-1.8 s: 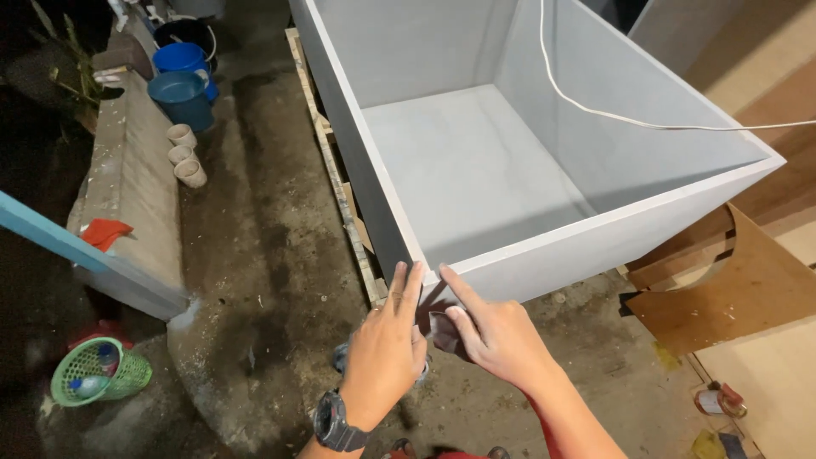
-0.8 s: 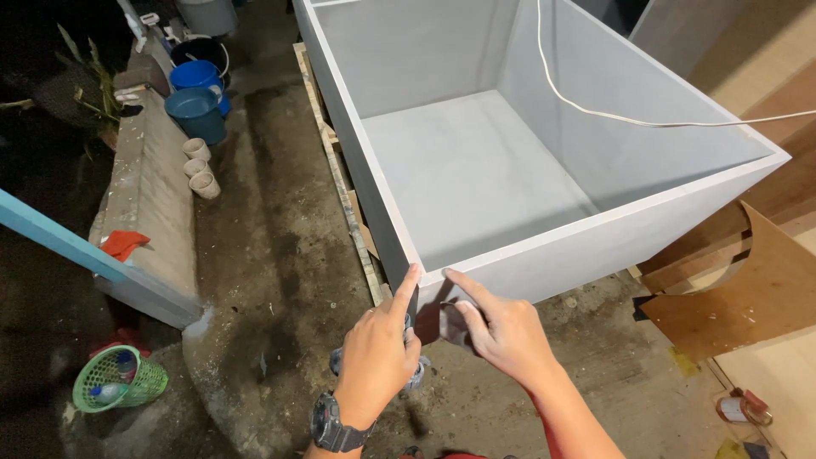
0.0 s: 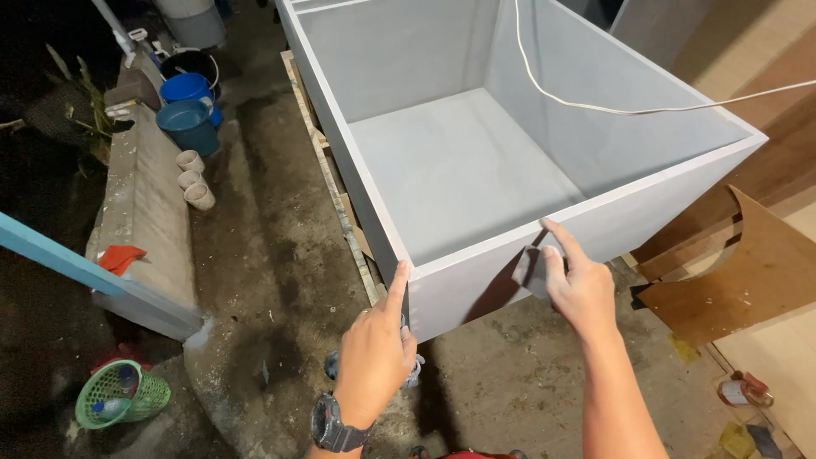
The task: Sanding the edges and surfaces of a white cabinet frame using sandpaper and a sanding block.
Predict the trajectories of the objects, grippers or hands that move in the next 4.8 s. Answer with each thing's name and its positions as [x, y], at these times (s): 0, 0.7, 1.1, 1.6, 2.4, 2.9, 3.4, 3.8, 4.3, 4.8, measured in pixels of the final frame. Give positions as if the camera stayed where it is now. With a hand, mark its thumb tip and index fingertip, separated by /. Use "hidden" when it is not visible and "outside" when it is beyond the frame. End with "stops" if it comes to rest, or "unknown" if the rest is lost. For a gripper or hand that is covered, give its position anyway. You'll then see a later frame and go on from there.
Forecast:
folded gray sandpaper: [532, 270] [534, 282] [590, 251] [667, 225] [738, 190] [731, 192] [753, 180] [782, 162] [802, 157] [782, 179]
crumpled gray rag: [375, 366] [433, 359] [500, 333] [590, 293] [659, 250] [696, 244] [710, 245] [717, 239] [777, 218] [813, 237]
left hand: [402, 331]/[400, 263] [463, 327]/[457, 251] [522, 301]/[508, 232] [609, 267]/[584, 203] [678, 225]/[668, 164] [700, 218]/[681, 160] [701, 224]/[682, 163] [714, 222]/[694, 158] [771, 201]/[771, 183] [807, 196]/[779, 177]
right hand: [553, 253]/[544, 225] [542, 258]/[530, 226] [602, 232]/[587, 204] [677, 202]/[660, 175] [746, 164]/[736, 141] [736, 169]/[706, 150] [757, 162]/[731, 142] [795, 140]/[764, 148] [804, 144]/[798, 151] [789, 182]/[785, 172]

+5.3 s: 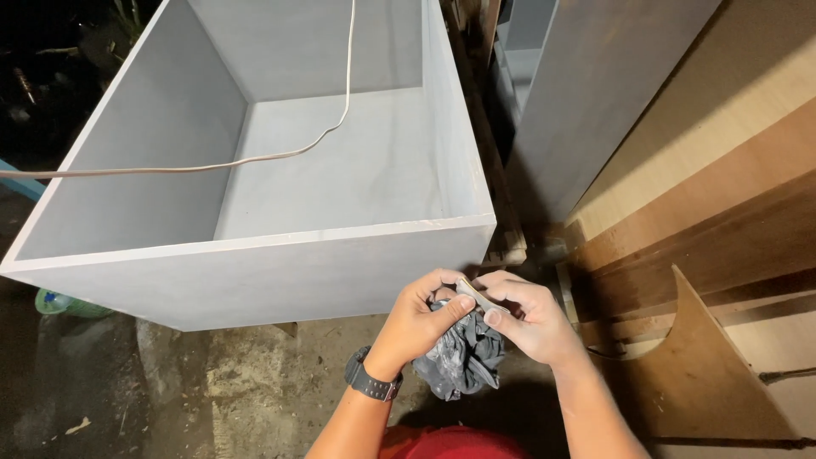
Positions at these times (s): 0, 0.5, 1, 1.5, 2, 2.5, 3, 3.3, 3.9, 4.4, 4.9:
folded gray sandpaper: [481, 298] [484, 311] [513, 257] [480, 215] [448, 224] [457, 227] [453, 225] [451, 224] [420, 222] [453, 224] [464, 222]
crumpled gray rag: [460, 353] [452, 364] [441, 319] [324, 303] [324, 301] [319, 301] [322, 298] [316, 291] stops
left hand: [471, 296]/[470, 286] [475, 314]/[467, 307] [463, 273]/[451, 251] [382, 259]/[385, 210] [381, 259]/[383, 214] [377, 261]/[380, 215] [378, 260]/[382, 217] [369, 255]/[382, 216] stops
right hand: [478, 308]/[483, 312] [484, 324]/[483, 321] [496, 266]/[489, 240] [482, 230]/[475, 211] [456, 233]/[444, 217] [473, 236]/[462, 225] [461, 237]/[451, 226] [468, 236]/[460, 227] [435, 231]/[423, 222] [474, 232]/[460, 224] [476, 230]/[466, 219]

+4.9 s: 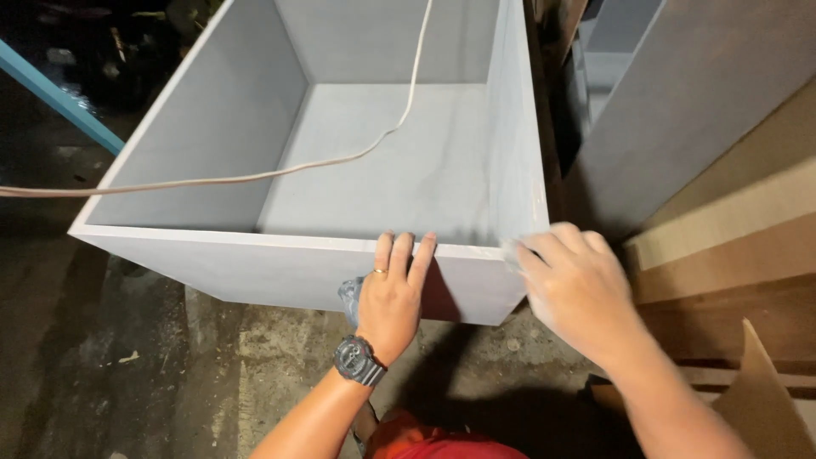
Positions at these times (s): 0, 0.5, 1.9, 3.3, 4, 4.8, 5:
folded gray sandpaper: [513, 256] [488, 246] [535, 242] [540, 257] [539, 247] [540, 262] [536, 239]
crumpled gray rag: [352, 300] [352, 299] [355, 282] [365, 280] [419, 283] stops
left hand: [407, 265]/[430, 236] [404, 265]/[428, 235] [404, 274]/[430, 241] [432, 278]/[429, 238] [433, 271]/[428, 239] [434, 279]/[430, 237] [435, 280]/[429, 237]
right hand: [525, 268]/[516, 254] [501, 255]/[494, 249] [541, 254]/[538, 243] [543, 268]/[544, 259] [541, 253]/[543, 250] [568, 275]/[558, 283] [574, 254]/[555, 263]

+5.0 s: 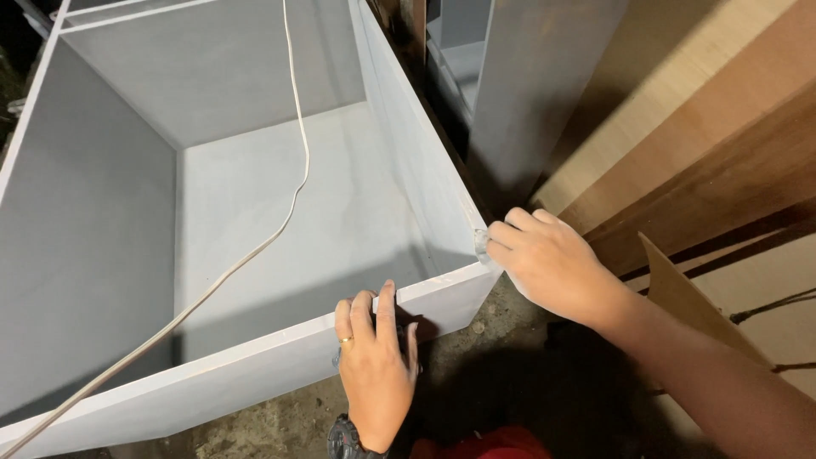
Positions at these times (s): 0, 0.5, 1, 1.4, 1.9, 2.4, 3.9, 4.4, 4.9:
folded gray sandpaper: [483, 245] [507, 202] [540, 223] [507, 237] [479, 247] [478, 242] [482, 247] [490, 230] [483, 251]
right hand: [521, 247]/[508, 261] [522, 208]/[517, 210] [556, 206]/[531, 210] [504, 242]/[503, 230] [489, 266]/[490, 245] [491, 256]/[489, 241] [494, 258]/[491, 252] [501, 242]/[499, 240] [499, 262]/[490, 253]

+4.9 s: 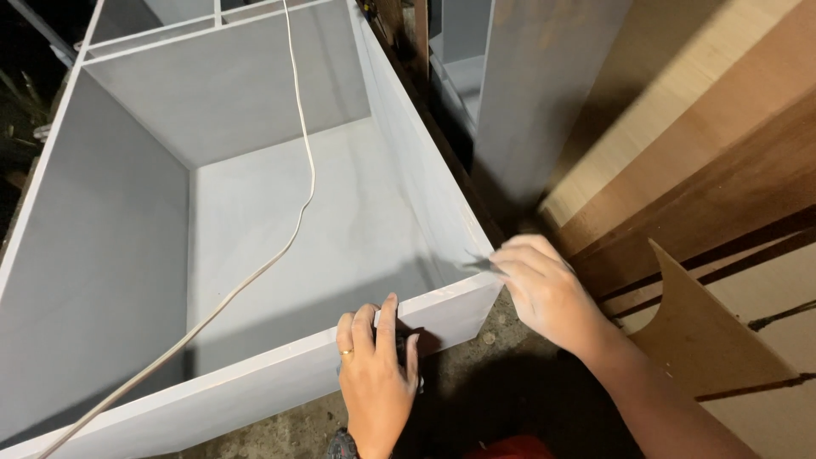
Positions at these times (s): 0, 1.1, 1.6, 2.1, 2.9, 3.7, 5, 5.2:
folded gray sandpaper: [482, 265] [479, 274] [474, 254] [476, 255] [477, 247] [463, 219] [448, 196] [451, 195]
crumpled gray rag: [403, 352] [401, 344] [401, 342] [402, 345] [402, 347] [416, 353] [425, 352] [426, 353]
left hand: [411, 334]/[390, 300] [404, 327]/[392, 301] [419, 323]/[392, 302] [412, 322]/[393, 302] [412, 328]/[394, 301] [425, 322]/[395, 302] stops
right hand: [498, 276]/[489, 267] [497, 283]/[493, 274] [491, 257]/[485, 251] [499, 261]/[487, 255] [494, 260]/[487, 250] [480, 222]/[477, 222] [461, 195]/[464, 201] [460, 193]/[466, 201]

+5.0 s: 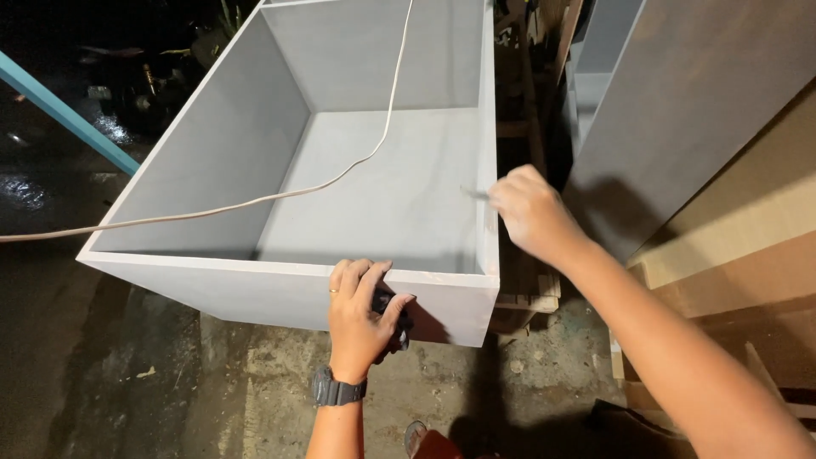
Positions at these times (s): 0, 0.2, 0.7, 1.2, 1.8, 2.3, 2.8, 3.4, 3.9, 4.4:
folded gray sandpaper: [479, 195] [482, 195] [479, 169] [483, 199] [485, 155] [483, 145] [483, 148] [485, 165] [485, 116] [481, 118]
right hand: [491, 198]/[494, 205] [491, 196]/[496, 205] [496, 168]/[504, 184] [496, 201]/[502, 206] [495, 158]/[499, 162] [497, 146]/[505, 161] [500, 152]/[507, 166] [501, 172]/[503, 178] [496, 118]/[509, 135] [499, 120]/[497, 130]

